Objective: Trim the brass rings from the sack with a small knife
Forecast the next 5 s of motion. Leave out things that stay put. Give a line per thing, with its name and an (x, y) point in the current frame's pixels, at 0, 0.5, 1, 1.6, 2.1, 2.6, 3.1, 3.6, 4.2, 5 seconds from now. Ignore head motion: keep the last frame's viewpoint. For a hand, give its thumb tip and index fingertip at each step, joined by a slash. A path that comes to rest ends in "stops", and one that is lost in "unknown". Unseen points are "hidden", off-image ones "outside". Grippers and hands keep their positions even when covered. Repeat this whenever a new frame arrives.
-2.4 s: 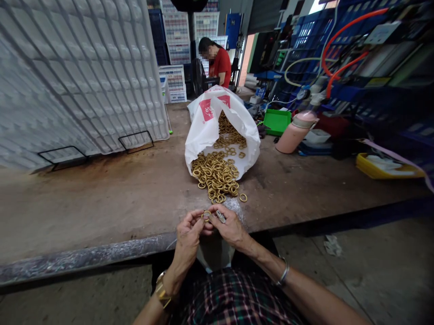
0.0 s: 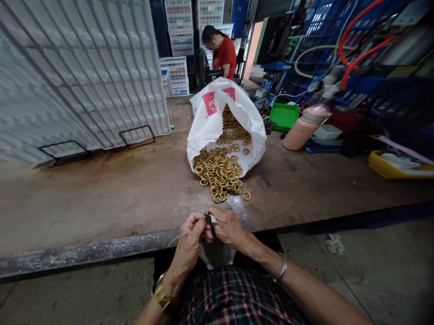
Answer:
small knife: (211, 219) (206, 221) (248, 195) (232, 213) (214, 216) (214, 212) (215, 209) (212, 214) (208, 212) (230, 198)
brass ring: (206, 217) (202, 220) (209, 226) (209, 223) hidden hidden hidden hidden hidden (196, 239)
brass ring: (247, 195) (247, 195) (238, 203) (228, 213) (204, 218) (206, 217) (205, 215) (203, 215) (202, 222) (196, 234)
right hand: (212, 220)/(206, 219) (212, 222)/(207, 218) (245, 198)/(244, 193) (235, 214)/(228, 209) (208, 214)/(207, 218) unknown

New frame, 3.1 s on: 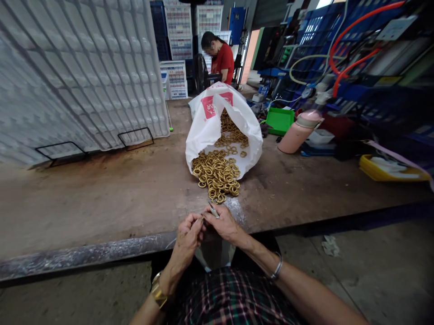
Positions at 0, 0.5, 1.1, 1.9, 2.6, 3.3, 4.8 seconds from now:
small knife: (213, 210) (211, 216) (206, 213) (228, 200) (223, 207) (213, 220) (216, 209)
brass ring: (203, 217) (200, 217) (200, 223) (193, 236) (191, 240) hidden hidden
brass ring: hidden hidden hidden (221, 204) (213, 207) (202, 210) (207, 214)
left hand: (204, 216)/(204, 224) (200, 218)/(201, 222) (200, 224)/(201, 232) (196, 221)/(197, 228) (196, 222)/(197, 229) (203, 210)/(201, 218) (205, 212)/(205, 219)
right hand: (204, 213)/(204, 219) (209, 217)/(205, 219) (214, 220)/(208, 215) (229, 202)/(226, 199) (228, 211)/(220, 204) (208, 220)/(200, 214) (211, 207)/(209, 214)

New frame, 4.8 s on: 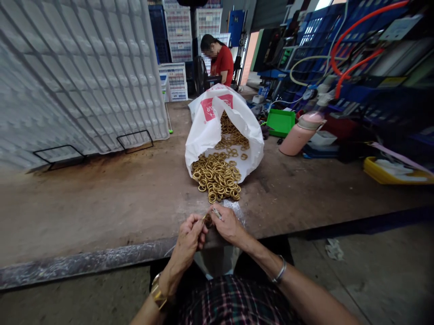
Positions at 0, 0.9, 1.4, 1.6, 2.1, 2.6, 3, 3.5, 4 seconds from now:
small knife: (217, 214) (208, 222) (210, 210) (217, 207) (209, 212) (212, 215) (213, 211) (212, 217) (213, 212)
brass ring: (207, 219) (203, 219) (206, 224) (199, 222) (192, 234) (194, 233) (193, 233) (194, 233) hidden
left hand: (205, 218)/(205, 225) (204, 218)/(203, 225) (204, 223)/(204, 232) (199, 222)/(201, 230) (193, 218)/(198, 223) (196, 219)/(197, 223) (199, 220)/(197, 224) (199, 222)/(200, 221) (200, 225)/(200, 224)
right hand: (211, 213)/(209, 219) (215, 223)/(210, 221) (216, 216)/(212, 212) (214, 209)/(212, 213) (200, 218)/(199, 227) (201, 215)/(199, 218) (203, 212)/(199, 213) (201, 217)/(198, 217) (202, 214)/(199, 218)

